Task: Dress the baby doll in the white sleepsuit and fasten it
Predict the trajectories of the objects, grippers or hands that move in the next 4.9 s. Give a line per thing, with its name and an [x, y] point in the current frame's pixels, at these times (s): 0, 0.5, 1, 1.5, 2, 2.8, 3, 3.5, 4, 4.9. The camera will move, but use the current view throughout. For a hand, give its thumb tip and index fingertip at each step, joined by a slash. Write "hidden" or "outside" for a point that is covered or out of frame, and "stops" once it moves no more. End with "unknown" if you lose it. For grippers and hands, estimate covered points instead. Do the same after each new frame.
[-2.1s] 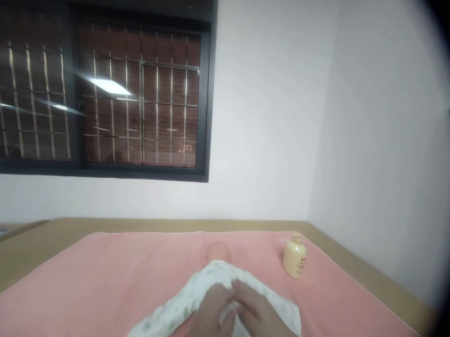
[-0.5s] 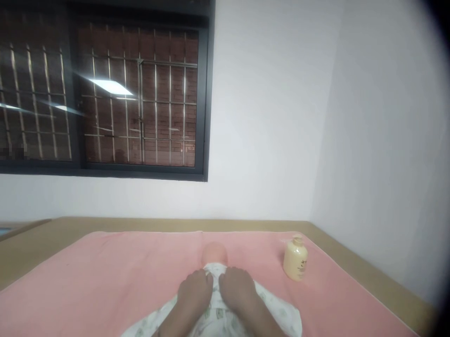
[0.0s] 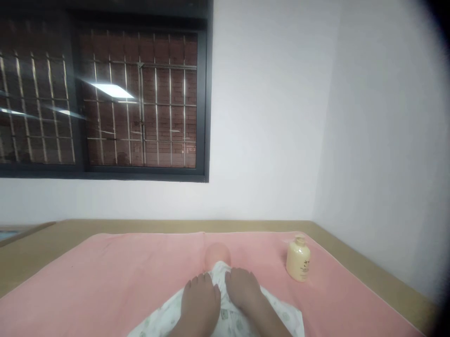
white sleepsuit with green print: [225, 311] [228, 323] [226, 328] [224, 335] [223, 335] [223, 322] [223, 322] [223, 322] [222, 322] [229, 319]
left hand: [213, 285]/[210, 285] [214, 291]/[210, 292] [218, 285]/[212, 281] [218, 280]/[213, 283] [217, 272]/[212, 283] [216, 270]/[211, 283] [215, 271]/[211, 283] [215, 271]/[211, 283] [215, 271]/[210, 283] [218, 283]/[214, 282]

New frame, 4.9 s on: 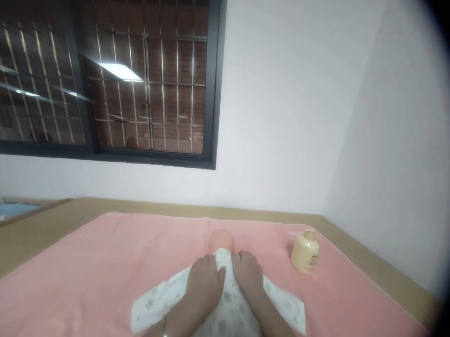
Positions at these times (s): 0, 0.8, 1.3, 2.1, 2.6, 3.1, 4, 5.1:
right hand: [236, 252]/[237, 264] [229, 259]/[233, 266] [231, 256]/[233, 271] [230, 254]/[232, 268] [230, 257]/[232, 269] [230, 264]/[231, 275] [228, 253]/[233, 261] [228, 253]/[233, 261]

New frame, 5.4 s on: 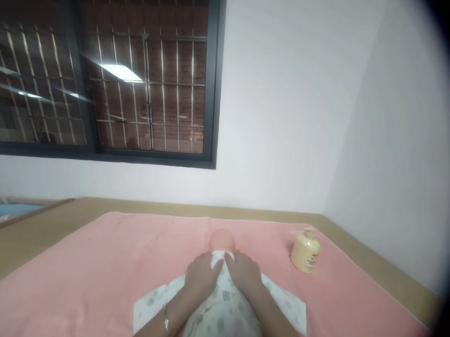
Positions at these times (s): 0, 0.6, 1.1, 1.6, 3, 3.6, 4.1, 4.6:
left hand: [220, 259]/[214, 265] [220, 270]/[215, 263] [221, 261]/[216, 265] [220, 261]/[216, 266] [217, 262]/[217, 265] [220, 262]/[218, 266] [220, 261]/[218, 265] [220, 267]/[218, 267]
right hand: [228, 252]/[233, 260] [234, 255]/[233, 266] [231, 262]/[233, 271] [228, 257]/[233, 274] [237, 265]/[237, 273] [233, 255]/[234, 269] [228, 257]/[230, 270] [231, 259]/[234, 270]

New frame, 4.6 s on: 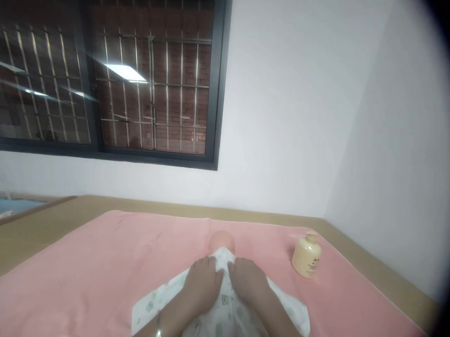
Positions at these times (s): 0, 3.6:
white sleepsuit with green print: [225, 301] [209, 284]
right hand: [232, 261]/[235, 271] [219, 280]/[205, 269]

